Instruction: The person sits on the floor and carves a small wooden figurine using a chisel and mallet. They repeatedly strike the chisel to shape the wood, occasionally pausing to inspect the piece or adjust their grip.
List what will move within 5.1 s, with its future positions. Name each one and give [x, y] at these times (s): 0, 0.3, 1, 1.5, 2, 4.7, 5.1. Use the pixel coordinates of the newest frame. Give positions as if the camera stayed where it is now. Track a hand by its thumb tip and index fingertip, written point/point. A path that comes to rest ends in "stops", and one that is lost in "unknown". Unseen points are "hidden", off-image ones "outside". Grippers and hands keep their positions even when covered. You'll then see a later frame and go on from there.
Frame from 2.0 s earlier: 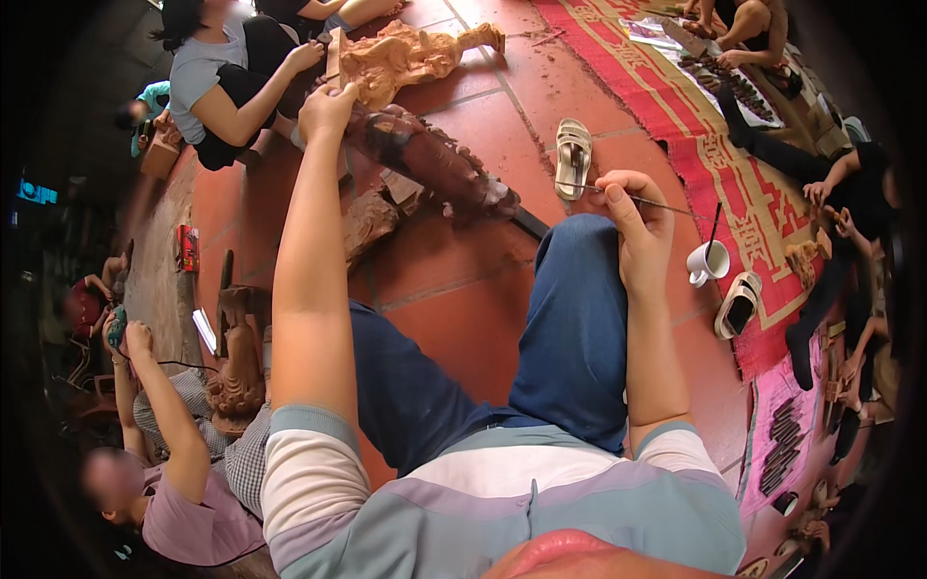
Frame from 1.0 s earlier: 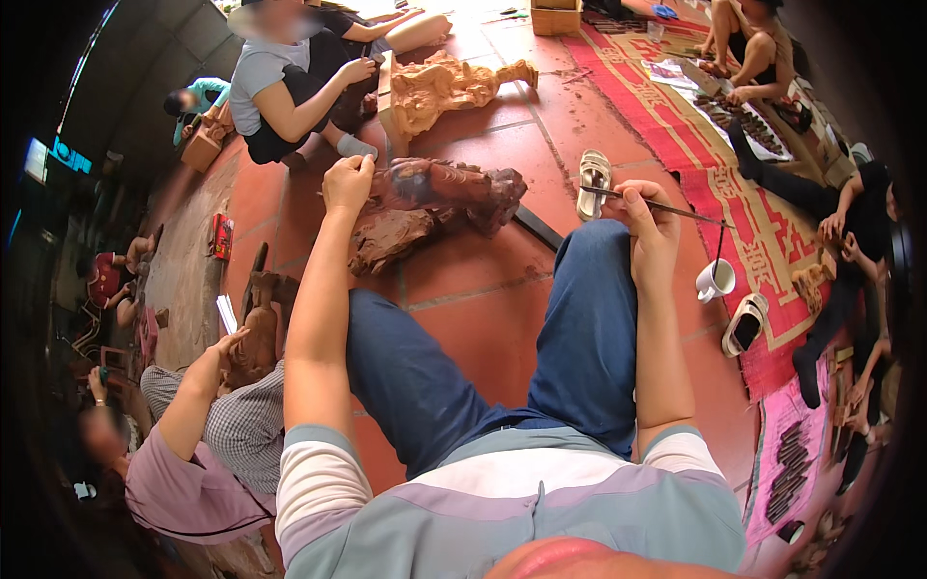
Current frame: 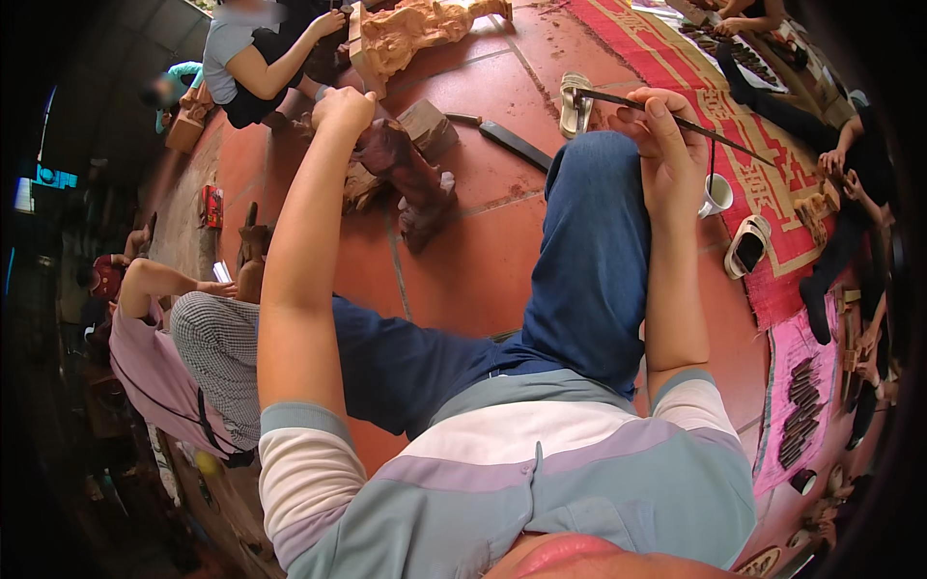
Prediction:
dark reddish-brown wooden figurine: [406, 171] [400, 168] [394, 167] [403, 173] [382, 167] [406, 160] [414, 147]
flat metal scraping blade: [678, 122] [658, 119] [632, 106] [536, 126] [519, 149] [548, 161] [545, 137]
left hand: [373, 95]/[349, 100] [374, 108]/[362, 105] [356, 117]/[337, 94] [380, 118]/[369, 102] [334, 107]/[338, 103] [362, 96]/[360, 101] [384, 86]/[370, 94]
right hand: [656, 105]/[642, 98] [634, 102]/[620, 98] [627, 93]/[607, 93] [510, 140]/[506, 131] [491, 172]/[487, 165] [525, 168]/[523, 163] [514, 140]/[509, 135]

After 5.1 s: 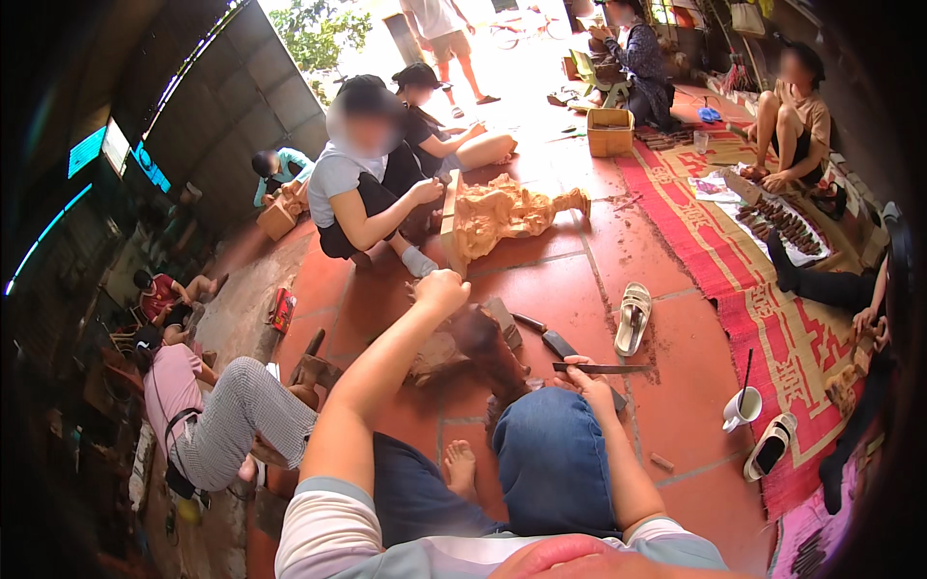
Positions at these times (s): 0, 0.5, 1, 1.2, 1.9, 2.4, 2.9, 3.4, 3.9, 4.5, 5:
dark reddish-brown wooden figurine: [485, 347] [512, 376] [515, 384] [519, 391] [522, 389] [521, 386] [519, 389] [518, 385] [511, 376] [508, 376] [489, 384]
flat metal scraping blade: [601, 368] [649, 344] [684, 360] [696, 365] [692, 363] [696, 366] [690, 365] [693, 365] [725, 376] [678, 356] [711, 427]
left hand: [472, 285]/[457, 288] [513, 329]/[502, 311] [497, 322]/[505, 303] [497, 356]/[510, 331] [514, 341]/[496, 332] [506, 342]/[498, 327] [509, 352]/[490, 343] [507, 356]/[494, 333] [438, 296]/[436, 277] [476, 337]/[479, 322] [453, 315]/[461, 307]
right hand: [573, 367]/[570, 361] [612, 338]/[604, 331] [642, 358]/[632, 351] [659, 358]/[648, 351] [657, 357]/[647, 351] [660, 362]/[650, 356] [654, 361]/[643, 352] [657, 362]/[646, 355] [692, 366]/[684, 350] [631, 367]/[624, 354] [678, 387]/[680, 378]

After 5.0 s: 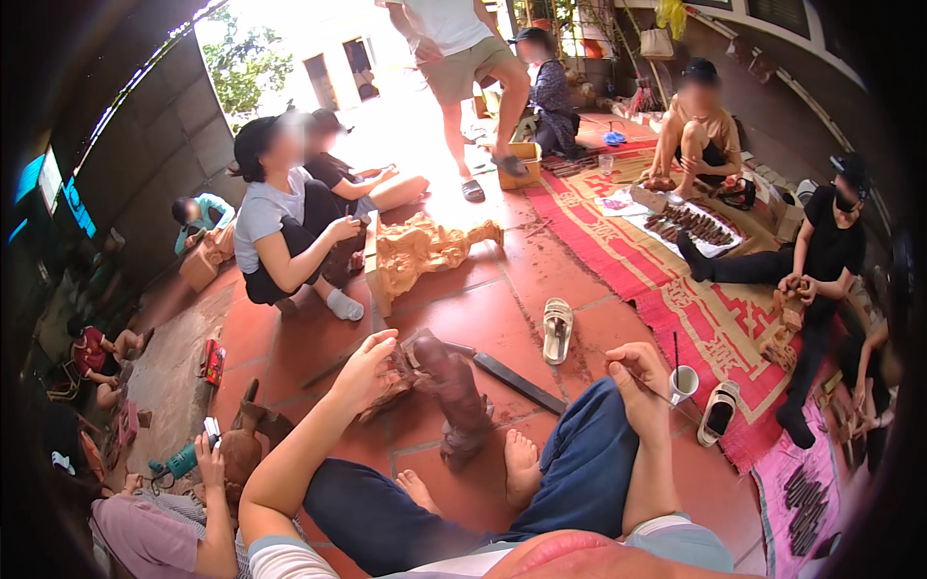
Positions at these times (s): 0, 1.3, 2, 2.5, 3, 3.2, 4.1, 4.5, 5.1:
flat metal scraping blade: [652, 391] [492, 413] [512, 472] [508, 508] hidden hidden hidden hidden hidden
left hand: [392, 341]/[398, 334] [359, 334]/[369, 331] [391, 347]/[404, 348] [401, 436]/[403, 436] [409, 507]/[414, 498] [415, 498]/[419, 491] stops
right hand: [612, 365]/[612, 357] [468, 397]/[480, 394] [484, 469]/[475, 453] [472, 510]/[464, 505] [528, 475]/[522, 472] [522, 475]/[517, 473] [527, 474]/[523, 472] [509, 489]/[503, 490] [512, 479]/[507, 479]

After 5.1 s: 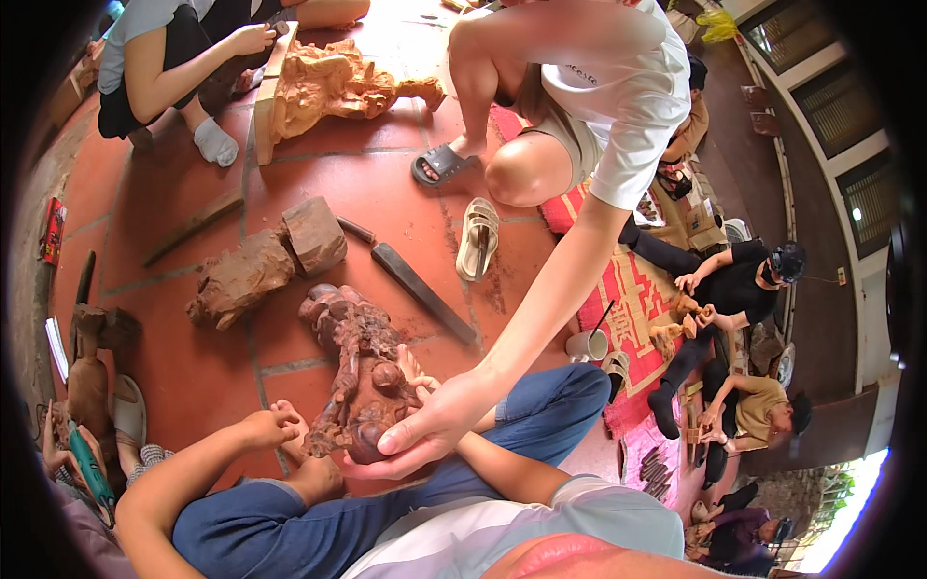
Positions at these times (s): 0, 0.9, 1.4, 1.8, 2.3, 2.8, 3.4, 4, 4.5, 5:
dark reddish-brown wooden figurine: [362, 369] [362, 369] [362, 369] [362, 369] [355, 277] [355, 264] [354, 272] [346, 281] stops
flat metal scraping blade: hidden hidden [441, 393] [447, 391] [491, 367] [576, 284] [459, 211] [489, 220] [512, 225] [456, 252]
left hand: [294, 436]/[296, 421] [295, 437]/[293, 425] [299, 363]/[288, 323] [317, 298]/[301, 202] [341, 245]/[333, 191] [345, 259]/[340, 231] [337, 294]/[334, 267] [325, 285]/[314, 252] [327, 293]/[313, 250] [302, 263]/[316, 251]
right hand: [398, 408]/[391, 407] [395, 412]/[388, 411] [414, 386]/[408, 384] [417, 384]/[413, 372] [464, 356]/[451, 351] [518, 293]/[512, 282] [381, 261]/[382, 247] [414, 263]/[414, 246] [426, 262]/[427, 246] [383, 284]/[385, 268]

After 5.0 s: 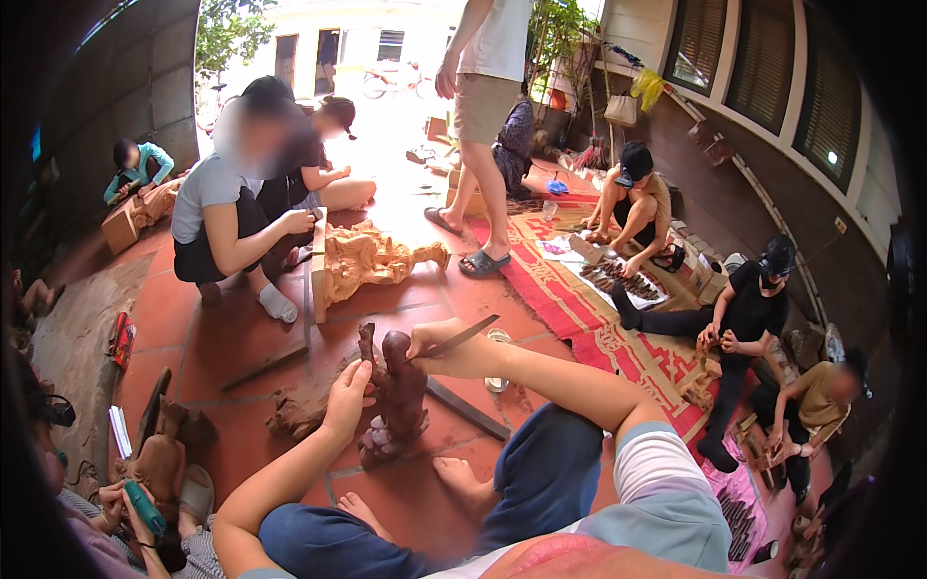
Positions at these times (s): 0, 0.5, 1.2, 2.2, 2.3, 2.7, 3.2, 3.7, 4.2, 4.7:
flat metal scraping blade: [458, 339] [454, 331] [449, 321] [396, 340] [404, 316] [401, 340] [400, 313] [455, 277] [504, 262] hidden
left hand: [367, 365]/[375, 361] [365, 363]/[372, 360] [388, 378]/[383, 362] [384, 373]/[369, 350] [382, 371]/[365, 343] [380, 374]/[365, 347] [381, 374]/[368, 349] [378, 376]/[357, 339] [338, 318]/[317, 285] [361, 356]/[352, 353]
right hand: [418, 365]/[418, 354] [411, 361]/[403, 353] [414, 347]/[412, 340] [392, 356]/[390, 349] [394, 346]/[392, 337] [393, 354]/[396, 349] [396, 337]/[395, 330] [413, 296]/[413, 292] [461, 257]/[450, 255] [472, 286]/[457, 294]

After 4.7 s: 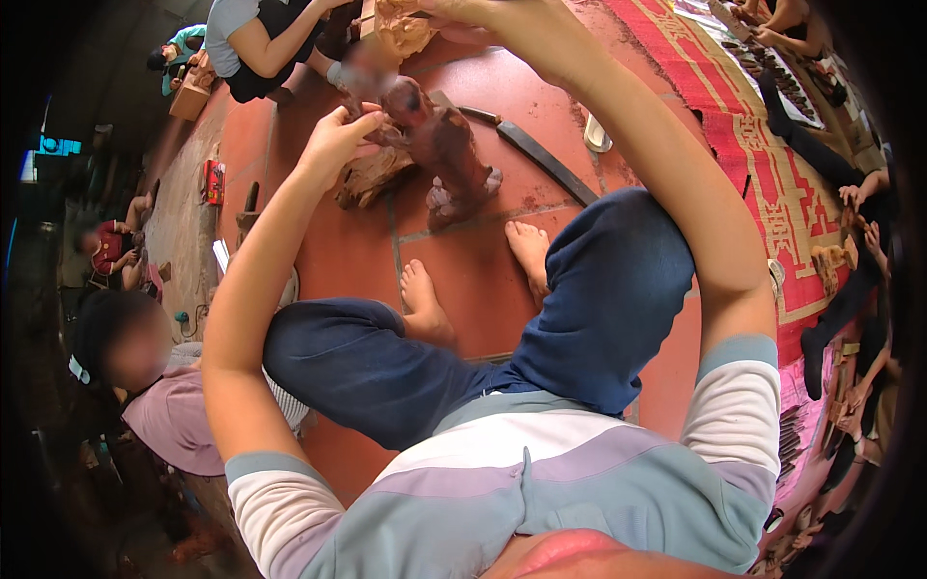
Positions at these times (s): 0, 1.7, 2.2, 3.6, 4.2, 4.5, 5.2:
dark reddish-brown wooden figurine: [442, 149] [438, 234] [435, 218] [424, 173] [449, 148] [448, 141] [446, 149]
flat metal scraping blade: hidden [581, 152] [541, 155] [617, 185] [654, 208] [680, 196] [641, 189]
left hand: [381, 113]/[380, 111] [437, 242]/[404, 202] [445, 190]/[391, 149] [414, 158]/[392, 121] [431, 91]/[368, 96] [404, 76]/[351, 57] [419, 111]/[341, 79]
right hand: outside/[429, 12] [521, 126]/[524, 125] [517, 136]/[509, 140] [588, 136]/[573, 142] [633, 156]/[608, 155] [687, 166]/[664, 165] [612, 144]/[594, 146]

